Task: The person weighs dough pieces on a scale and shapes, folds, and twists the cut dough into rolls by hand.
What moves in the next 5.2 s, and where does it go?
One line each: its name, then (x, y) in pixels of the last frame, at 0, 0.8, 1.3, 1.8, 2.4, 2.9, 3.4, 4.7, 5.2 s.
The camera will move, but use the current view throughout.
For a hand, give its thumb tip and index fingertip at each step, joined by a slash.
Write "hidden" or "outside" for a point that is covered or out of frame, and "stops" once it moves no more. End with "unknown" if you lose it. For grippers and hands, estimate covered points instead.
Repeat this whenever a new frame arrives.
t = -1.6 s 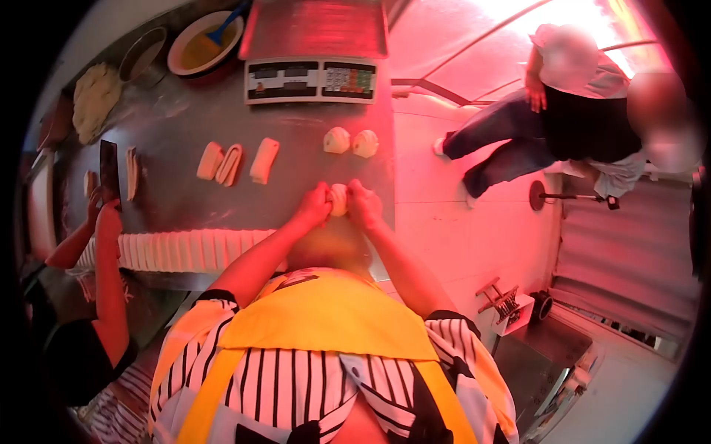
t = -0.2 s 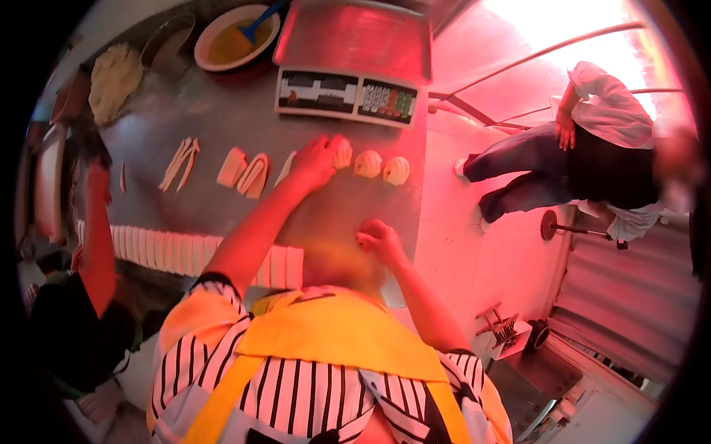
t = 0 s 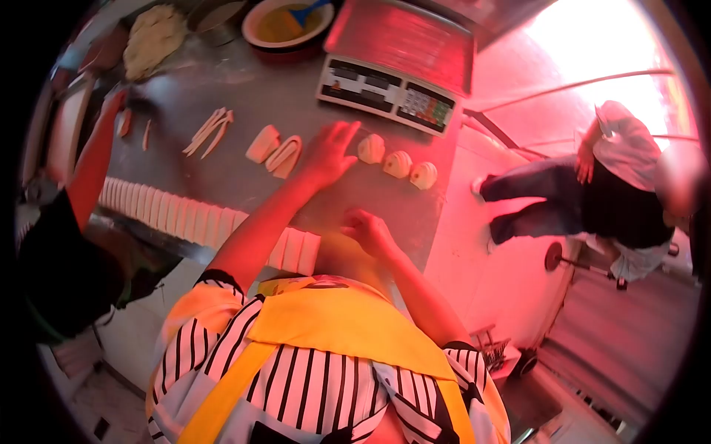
layered dough piece: (317, 162) (326, 186) (351, 203) (372, 211) (362, 208) (338, 205) (338, 205) (368, 212) (366, 211)
thin dough strip: (216, 137) (216, 137) (216, 137) (216, 137) (217, 128) (274, 143) (353, 194) (352, 198) (348, 197)
left hand: (347, 154)/(351, 125) (313, 191)/(317, 190) (345, 201)/(348, 196) (336, 202)/(342, 184) (222, 142)/(217, 137) (256, 160)/(258, 155) (357, 197)/(353, 197) (342, 193)/(338, 190) (336, 195)/(336, 190)
right hand: (345, 227)/(350, 222) (332, 197)/(336, 175) (357, 209)/(370, 203) (399, 227)/(402, 219) (385, 232)/(393, 214) (343, 212)/(341, 190) (361, 202)/(362, 193) (364, 209)/(365, 206) (360, 212)/(359, 203)

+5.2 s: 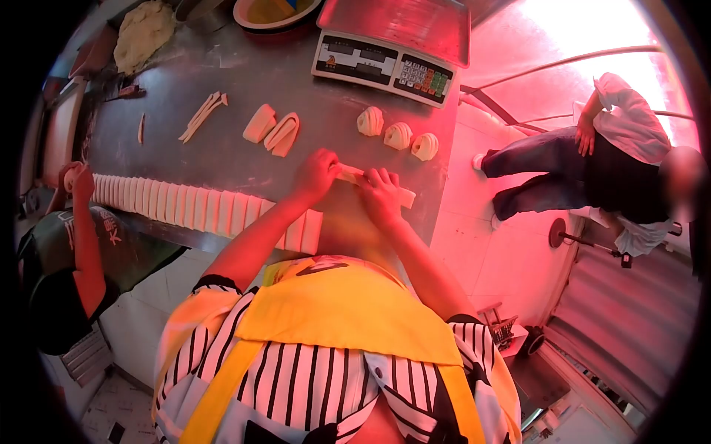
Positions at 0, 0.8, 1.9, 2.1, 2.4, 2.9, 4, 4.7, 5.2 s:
layered dough piece: (369, 182) (381, 184) (349, 187) (353, 180) (358, 185) (369, 217) (364, 191) (355, 194) (362, 190)
left hand: (337, 169)/(337, 164) (352, 179)/(355, 171) (339, 188)/(347, 172) (341, 187)/(350, 172) (344, 184)/(354, 172) (356, 223)/(363, 207) (359, 192)/(357, 178) (350, 180)/(356, 180) (355, 175)/(356, 172)
right hand: (363, 185)/(360, 176) (384, 193)/(396, 181) (356, 192)/(360, 171) (359, 195)/(362, 169) (363, 195)/(362, 175) (371, 211)/(373, 190) (373, 198)/(372, 185) (377, 202)/(380, 186) (374, 215)/(371, 192)

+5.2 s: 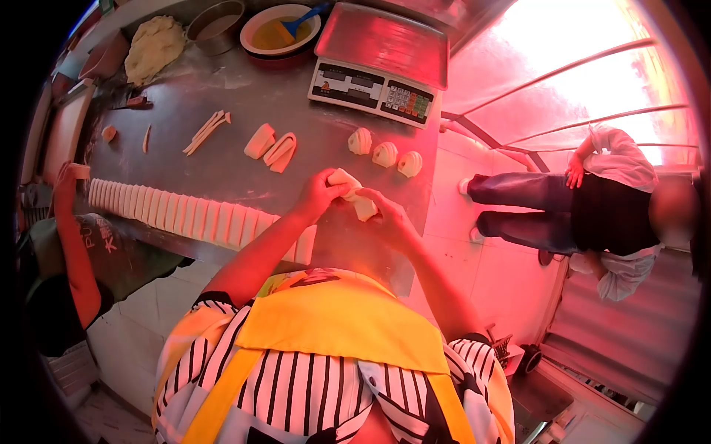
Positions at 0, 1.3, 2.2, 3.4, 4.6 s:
layered dough piece: (353, 194) (368, 202) (359, 203) (339, 140) (338, 132)
folded layered dough piece: (280, 152) (280, 152) (280, 152) (280, 152) (356, 193)
left hand: (346, 184)/(347, 183) (363, 198)/(365, 192) (352, 203)/(351, 193) (330, 141)/(328, 141) (338, 199)/(339, 185)
right hand: (365, 219)/(361, 197) (374, 187)/(363, 198) (368, 206)/(371, 196) (363, 176)/(365, 171) (357, 199)/(368, 181)

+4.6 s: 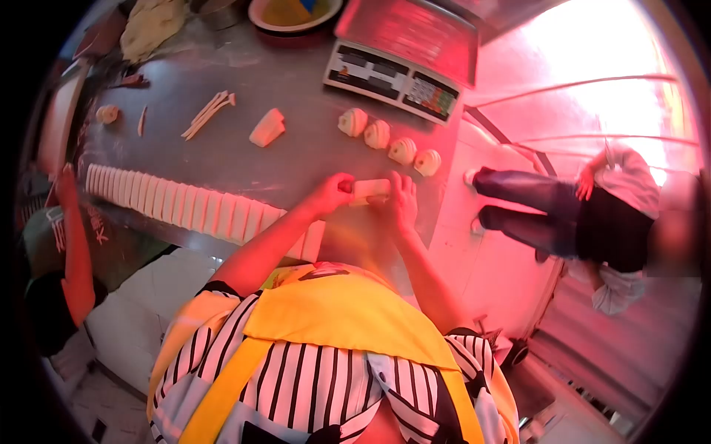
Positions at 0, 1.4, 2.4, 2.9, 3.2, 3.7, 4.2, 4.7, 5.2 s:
folded layered dough piece: (370, 191) (382, 196) (411, 206) stops
thin dough strip: (210, 115) (210, 115) (304, 140) (329, 156) (334, 148) (347, 164) (348, 170) (343, 176) (344, 184)
left hand: (350, 197)/(352, 180) (335, 166)/(337, 160) (284, 140)/(280, 136) (324, 152)/(328, 153) (330, 153)/(340, 148) (352, 162)/(364, 158) (356, 169)/(364, 169) (355, 176)/(361, 178) (358, 189)/(367, 190)
right hand: (371, 199)/(384, 180) (398, 211)/(404, 191) (302, 150)/(297, 132) (336, 158)/(339, 142) (345, 175)/(345, 167) (372, 198)/(370, 185) (371, 205)/(374, 199) (370, 209)/(369, 196) (357, 217)/(351, 209)

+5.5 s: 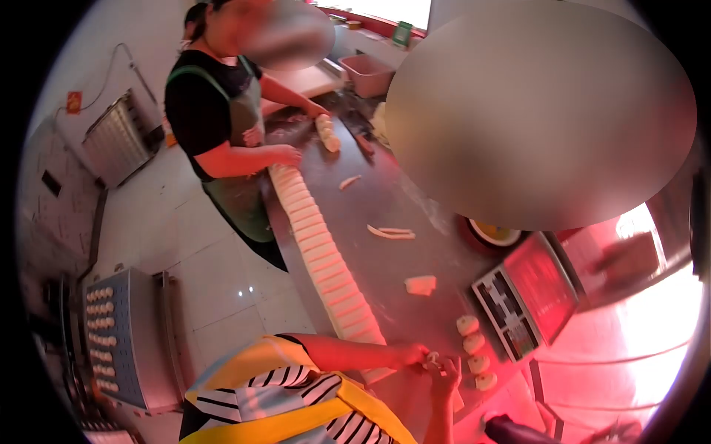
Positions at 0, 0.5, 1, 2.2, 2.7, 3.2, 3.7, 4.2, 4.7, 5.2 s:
folded layered dough piece: (455, 398) hidden hidden (448, 386) (452, 390) (450, 390) (438, 368) (440, 374) (433, 378) (439, 373)
thin dough strip: (432, 359) (410, 340) hidden (444, 369) hidden hidden hidden hidden hidden hidden
left hand: (430, 362)/(434, 364) (407, 344)/(407, 349) (410, 357)/(410, 363) (440, 365)/(441, 363) (439, 373)/(451, 372) (434, 380)/(447, 377) (442, 360)/(438, 361) (436, 369)/(444, 358) (435, 375)/(444, 373) (436, 377)/(441, 370)
right hand: (431, 365)/(435, 361) (410, 341)/(414, 336) (414, 359)/(419, 355) (443, 380)/(448, 375) (442, 385)/(452, 376) (452, 404)/(463, 406) (436, 373)/(449, 369) (446, 377)/(456, 371) (432, 388)/(447, 375) (444, 383)/(456, 375)

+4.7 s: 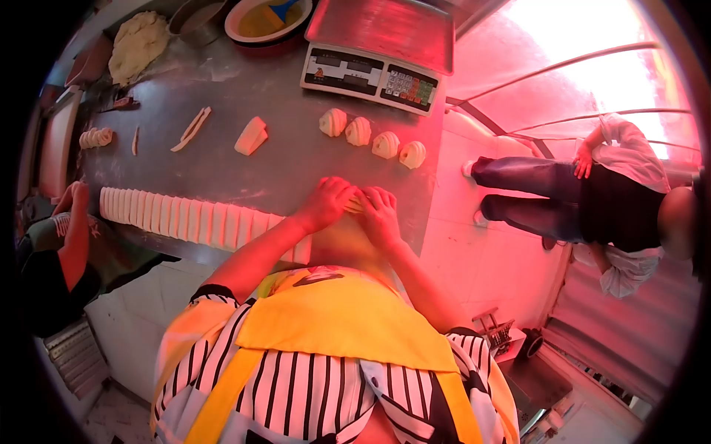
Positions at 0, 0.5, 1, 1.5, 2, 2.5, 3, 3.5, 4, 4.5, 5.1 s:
folded layered dough piece: (353, 203) (351, 197) (353, 211) (364, 214) (353, 199) (345, 206) (344, 208) (347, 208) (348, 216) (347, 210) (345, 211)
left hand: (347, 202)/(354, 192) (347, 205)/(346, 193) (352, 215)/(352, 214) (366, 213)/(363, 206) (353, 212)/(356, 199) (339, 200)/(340, 189) (341, 205)/(341, 195) (341, 203)/(342, 196) (333, 201)/(341, 202) (338, 201)/(345, 195) (344, 203)/(347, 203)
right hand: (361, 214)/(359, 191) (361, 204)/(364, 186) (361, 206)/(364, 187) (365, 195)/(370, 179) (343, 221)/(356, 179) (351, 223)/(352, 194) (356, 213)/(356, 199) (357, 211)/(354, 196) (356, 230)/(361, 210) (357, 238)/(353, 204) (361, 225)/(357, 209)

